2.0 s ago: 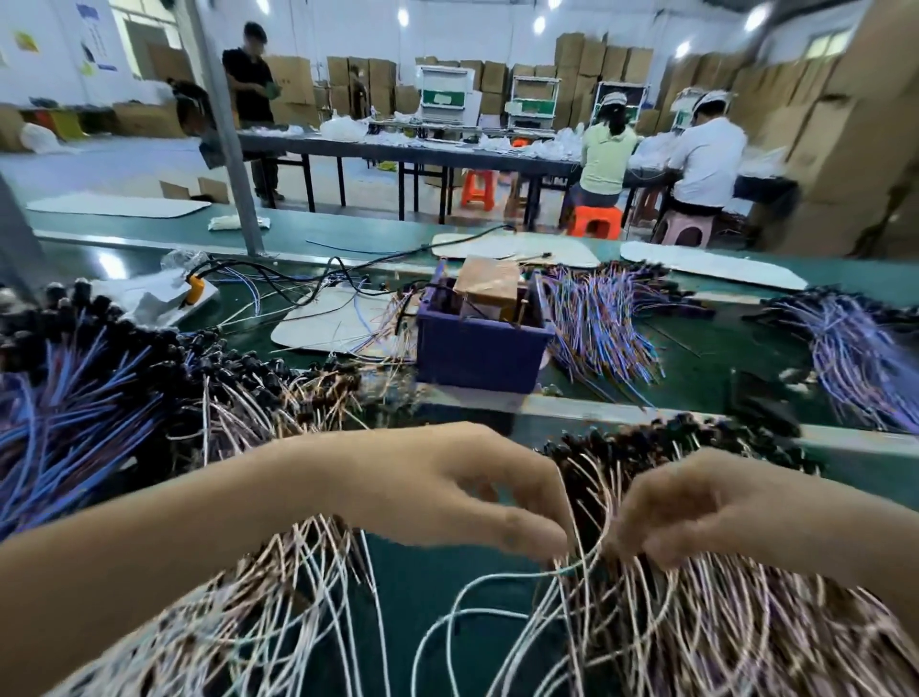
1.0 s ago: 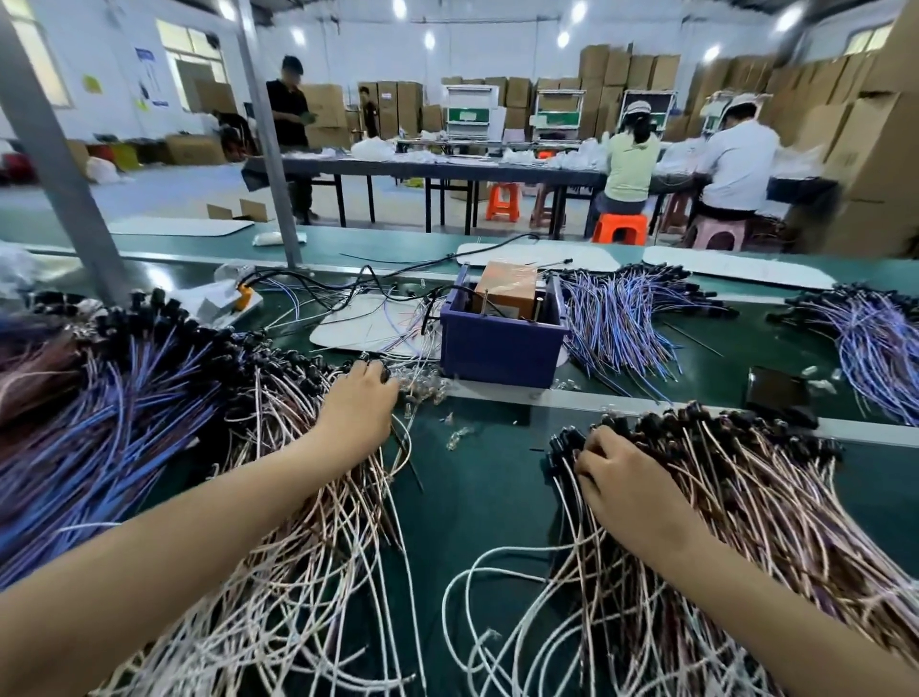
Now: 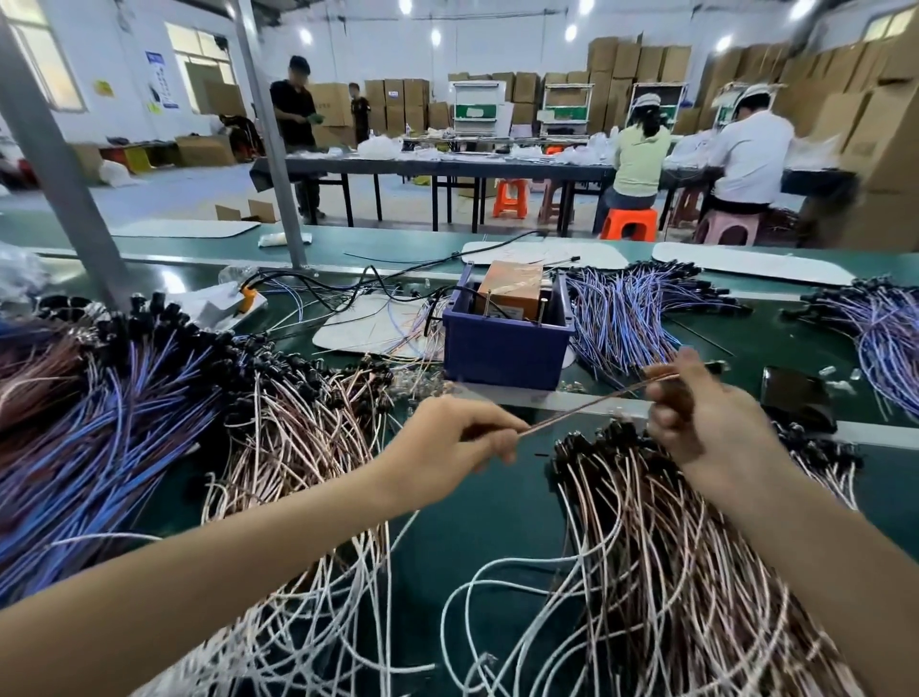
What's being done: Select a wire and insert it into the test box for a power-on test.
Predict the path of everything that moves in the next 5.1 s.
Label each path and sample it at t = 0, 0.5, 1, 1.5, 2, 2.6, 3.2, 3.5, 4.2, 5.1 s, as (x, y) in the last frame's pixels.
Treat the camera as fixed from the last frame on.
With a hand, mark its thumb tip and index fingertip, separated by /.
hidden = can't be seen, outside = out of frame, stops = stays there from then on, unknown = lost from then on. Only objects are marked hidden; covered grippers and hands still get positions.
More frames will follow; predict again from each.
white and brown wire with black bulb socket: (553, 420) (565, 379) (513, 462) (484, 447) (483, 422) (528, 400) (531, 379) (533, 386) (535, 393) (529, 387)
left hand: (509, 435)/(526, 435) (400, 367)/(413, 360) (405, 308)/(427, 316) (472, 347)/(485, 345) (479, 338)/(482, 357) (466, 328)/(471, 350) (474, 326)/(469, 349) (476, 331)/(455, 351) (474, 326)/(451, 344) (487, 289)/(476, 302)
right hand: (677, 351)/(648, 376) (759, 358)/(751, 376) (640, 481)/(607, 481) (471, 530)/(469, 511) (491, 490)/(499, 488) (555, 337)/(554, 325) (555, 327)/(544, 334) (552, 334)/(542, 336) (554, 335)/(548, 331) (555, 334)/(548, 330)

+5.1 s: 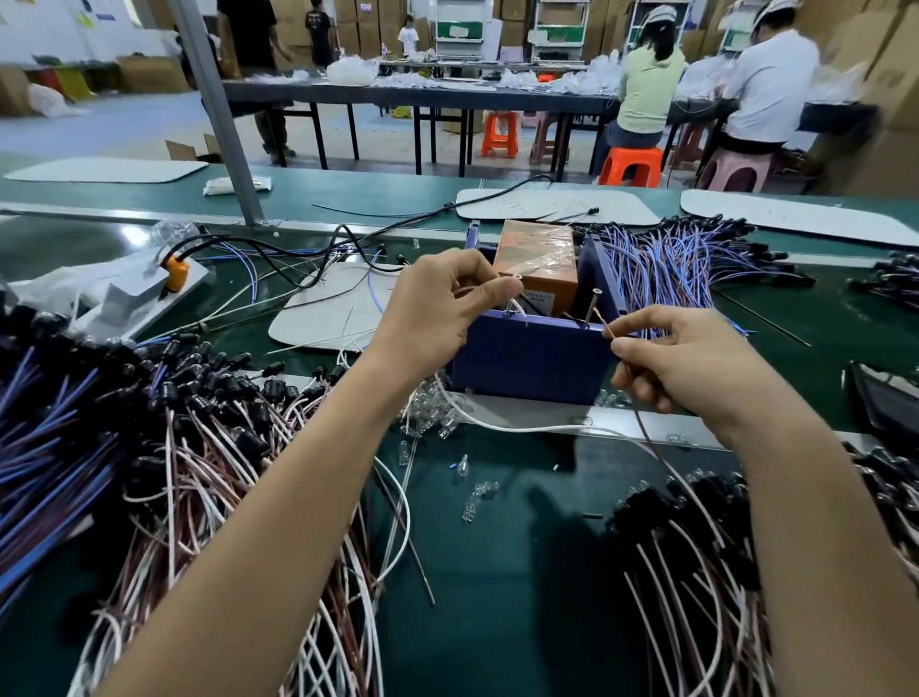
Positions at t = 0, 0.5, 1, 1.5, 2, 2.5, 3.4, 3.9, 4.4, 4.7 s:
white and brown wire with black bulb socket: (582, 428) (577, 436) (573, 432) (574, 421) (565, 437) (564, 436) (568, 437) (732, 381) outside outside
left hand: (520, 280)/(503, 301) (520, 317)/(505, 318) (475, 298)/(485, 298) (484, 303)/(487, 294) (485, 304)/(486, 294) (491, 301)/(490, 294) (499, 307)/(501, 301) (579, 190)/(615, 145) (721, 681)/(709, 634) (734, 607)/(704, 513)
right hand: (614, 344)/(604, 337) (612, 355)/(601, 347) (612, 355)/(603, 349) (609, 335)/(609, 335) (584, 354)/(581, 354) (584, 355)/(580, 357) (584, 358)/(582, 358) (754, 264)/(771, 266) outside (776, 609)/(765, 626)

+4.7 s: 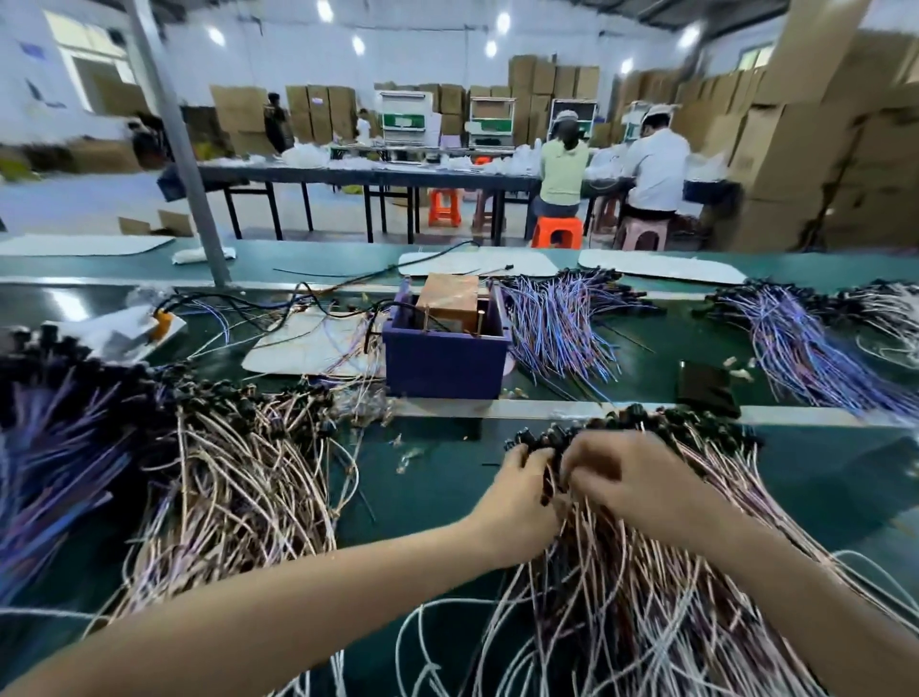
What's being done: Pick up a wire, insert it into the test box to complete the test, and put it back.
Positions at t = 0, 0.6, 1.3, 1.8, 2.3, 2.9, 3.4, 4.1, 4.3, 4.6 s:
white and brown wire with black bulb socket: hidden (338, 489) (539, 403) (529, 351) (500, 331) (486, 360) (477, 371) (472, 378) stops
left hand: (563, 492)/(552, 445) (330, 447)/(328, 427) (550, 511)/(562, 517) (410, 223)/(449, 229) (410, 295)/(423, 284) (422, 330)/(421, 337) (404, 317)/(397, 328) stops
right hand: (569, 472)/(557, 476) (525, 447)/(532, 436) (519, 307)/(517, 304) (480, 278)/(484, 290) (526, 318)/(502, 325) (521, 339)/(503, 343) (508, 346)/(502, 343) (498, 352)/(490, 354) stops

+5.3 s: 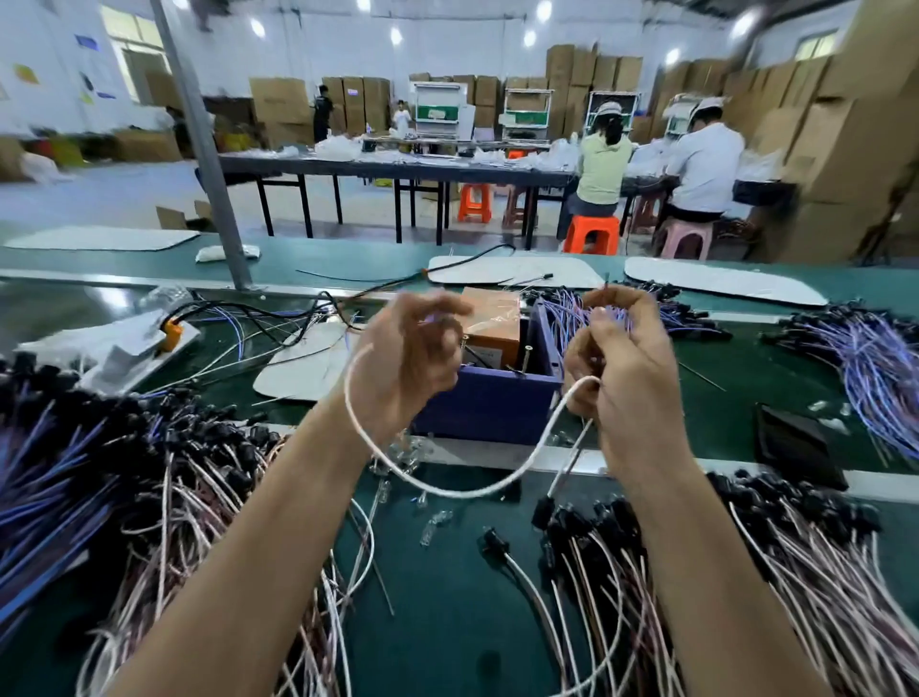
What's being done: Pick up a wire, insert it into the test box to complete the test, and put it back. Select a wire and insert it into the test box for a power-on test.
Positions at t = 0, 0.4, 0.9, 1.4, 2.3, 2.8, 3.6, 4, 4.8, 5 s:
white and brown wire with black bulb socket: (524, 464) (540, 641) (561, 693) (560, 656) hidden hidden hidden hidden hidden hidden
white and brown wire with black bulb socket: hidden hidden hidden hidden (352, 530) (426, 562) (488, 499) (519, 496) (519, 476) (519, 480)
left hand: (450, 297)/(482, 313) (558, 468)/(582, 491) (528, 565)/(518, 541) (535, 542)/(521, 485) (320, 471)/(327, 444) (529, 522)/(560, 469) (458, 326)/(491, 324) (404, 281)/(405, 286) (446, 356)/(442, 358) (445, 358)/(441, 359)
right hand: (592, 315)/(581, 307) (580, 391)/(571, 396) (557, 600)/(570, 648) (640, 627)/(605, 611) (506, 528)/(506, 520) (414, 513)/(359, 536) (482, 506)/(472, 528) (535, 461)/(523, 471) (559, 395)/(545, 381) (556, 395)/(542, 382)

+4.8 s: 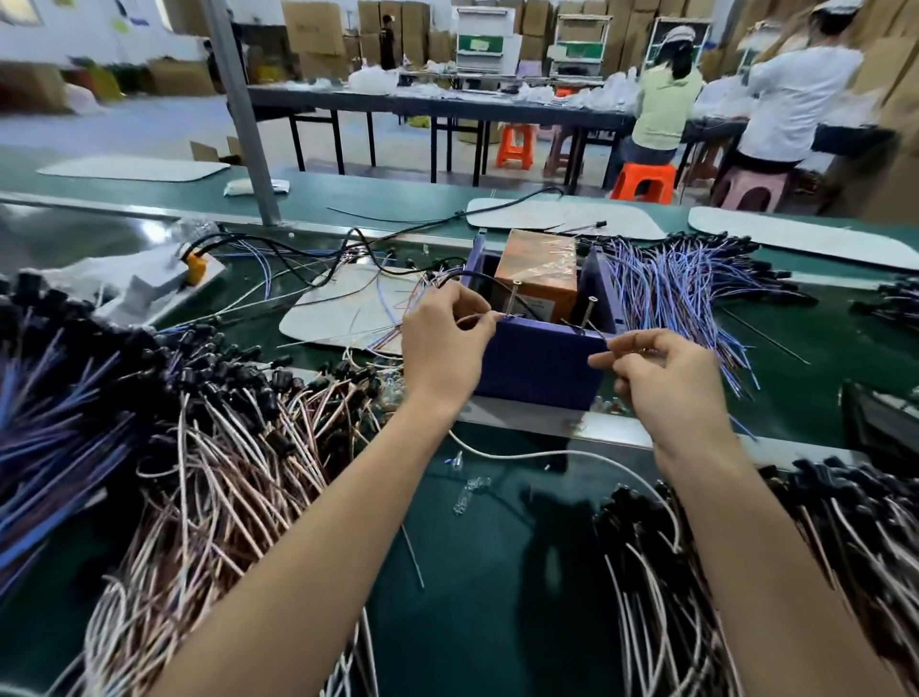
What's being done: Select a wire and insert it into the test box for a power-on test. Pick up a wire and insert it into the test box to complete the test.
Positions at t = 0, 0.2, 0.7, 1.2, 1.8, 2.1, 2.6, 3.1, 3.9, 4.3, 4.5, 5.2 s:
white and brown wire with black bulb socket: (567, 451) (566, 455) (567, 463) (589, 445) outside outside outside outside hidden hidden hidden hidden
white and brown wire with black bulb socket: hidden hidden hidden hidden hidden hidden (362, 533) (376, 486) (734, 575) (605, 490) (575, 479) (551, 492)
left hand: (492, 311)/(488, 312) (491, 313)/(487, 314) (490, 311)/(486, 312) (529, 258)/(518, 262) outside (384, 461)/(366, 420) (344, 414)/(366, 396) (402, 322)/(424, 247) (542, 318)/(616, 340) (481, 243)/(495, 228) (479, 287)/(477, 300) (466, 327)/(478, 322)
right hand: (622, 364)/(608, 346) (619, 363)/(606, 347) (610, 373)/(596, 356) (647, 347)/(641, 307) outside outside (687, 696)/outside (661, 615)/(630, 647) (700, 500)/(620, 476) (673, 407)/(642, 395) (651, 346)/(644, 334) (606, 358)/(602, 351)

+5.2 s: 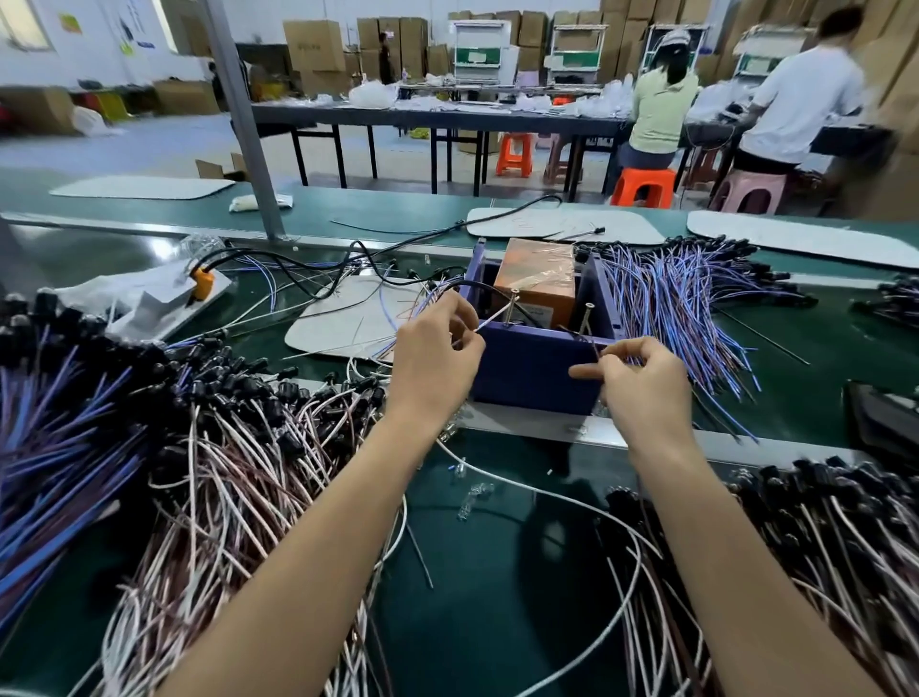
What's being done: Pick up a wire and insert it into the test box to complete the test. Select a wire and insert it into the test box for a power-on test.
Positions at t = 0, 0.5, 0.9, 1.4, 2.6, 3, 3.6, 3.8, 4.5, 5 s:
white and brown wire with black bulb socket: (553, 494) (549, 501) (547, 501) (546, 502) (544, 504) (542, 473) outside outside (734, 686) hidden
left hand: (467, 334)/(477, 329) (469, 338)/(495, 315) (469, 333)/(493, 320) (467, 339)/(495, 334) (479, 347)/(504, 338) (472, 310)/(497, 335) outside (698, 631)/(633, 595) (757, 646)/(752, 667) (484, 588)/(494, 559)
right hand: (604, 362)/(600, 355) (590, 369)/(579, 363) (592, 372)/(581, 366) (589, 373)/(580, 368) (590, 376)/(580, 365) (654, 308)/(648, 279) outside outside (737, 494)/(739, 471) (665, 520)/(666, 477)

